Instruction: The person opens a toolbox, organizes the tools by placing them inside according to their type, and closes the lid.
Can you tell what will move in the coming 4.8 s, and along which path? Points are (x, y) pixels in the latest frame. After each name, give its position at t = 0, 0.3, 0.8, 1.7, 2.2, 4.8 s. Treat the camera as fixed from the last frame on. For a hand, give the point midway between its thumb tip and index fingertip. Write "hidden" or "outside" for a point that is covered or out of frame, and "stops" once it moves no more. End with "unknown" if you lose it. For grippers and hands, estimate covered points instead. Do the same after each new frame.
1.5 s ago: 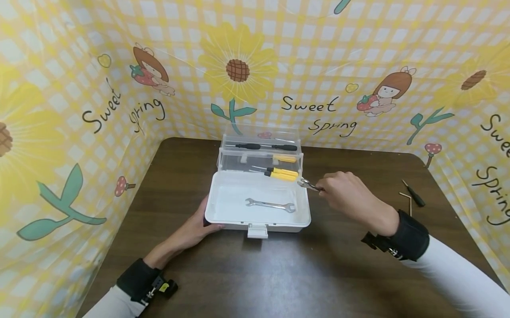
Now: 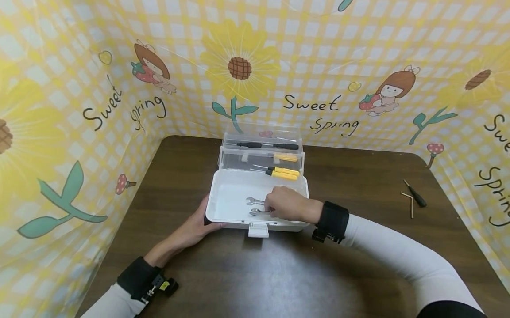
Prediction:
right hand: (260, 214) (259, 216) (265, 213) (278, 201) (318, 188) (400, 197)

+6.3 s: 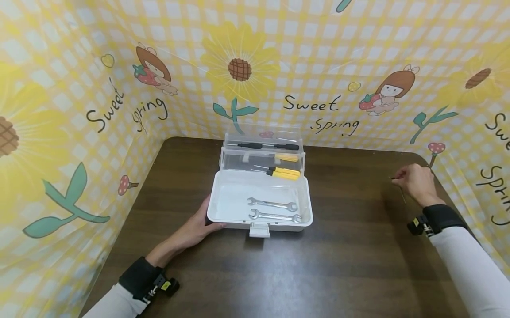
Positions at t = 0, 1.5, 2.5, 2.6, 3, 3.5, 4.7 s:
brass-colored hex key: (401, 189) (312, 131) (277, 132) (275, 133) (274, 135) (274, 136) (280, 136)
right hand: (383, 179) (304, 132) (272, 128) (271, 128) (265, 131) (267, 133) (273, 130)

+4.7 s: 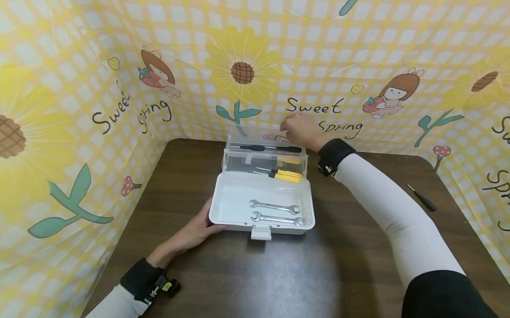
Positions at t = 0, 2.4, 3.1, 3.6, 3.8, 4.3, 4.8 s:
small black screwdriver: (423, 198) (423, 198) (422, 198) (422, 198) (421, 196) (416, 196) (402, 185)

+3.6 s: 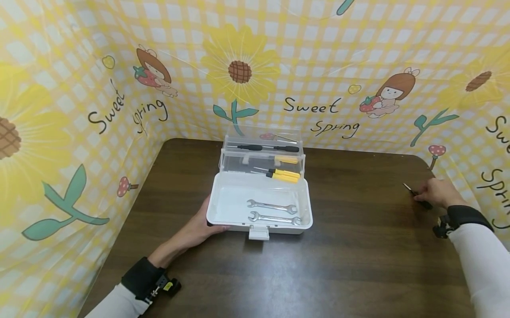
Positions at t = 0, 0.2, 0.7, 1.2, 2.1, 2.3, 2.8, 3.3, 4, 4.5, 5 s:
small black screwdriver: (418, 196) (418, 195) (413, 194) (400, 183) (367, 160) (356, 156) (330, 148) (304, 145) (284, 146) (278, 148) (279, 152)
right hand: (409, 198) (410, 199) (405, 197) (391, 186) (361, 165) (350, 161) (324, 151) (301, 147) (278, 150) (272, 151) (270, 149)

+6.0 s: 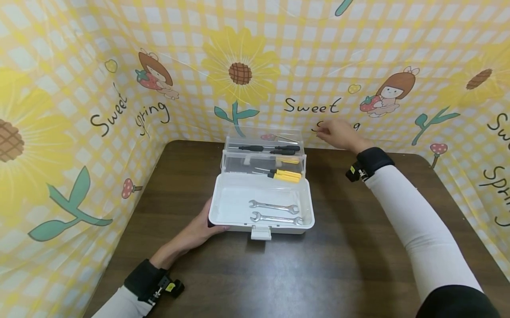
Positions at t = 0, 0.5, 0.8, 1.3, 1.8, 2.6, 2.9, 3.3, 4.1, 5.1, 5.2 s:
right hand: (308, 135) (304, 142) (297, 141) (292, 140) (291, 139) (289, 137) (290, 137) (293, 129) (300, 123) (301, 128) (301, 129)

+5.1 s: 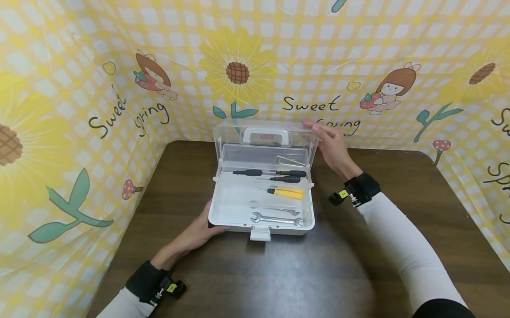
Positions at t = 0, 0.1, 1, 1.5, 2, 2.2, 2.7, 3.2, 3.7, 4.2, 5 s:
white toolbox with clear lid: (263, 185) (263, 185) (263, 185) (263, 185) (263, 186) (262, 189) (262, 193) (262, 195) (261, 197) stops
right hand: (300, 127) (300, 128) (297, 129) (296, 131) (294, 140) (294, 147) (294, 160) (295, 183) (293, 199) (291, 213) (289, 215)

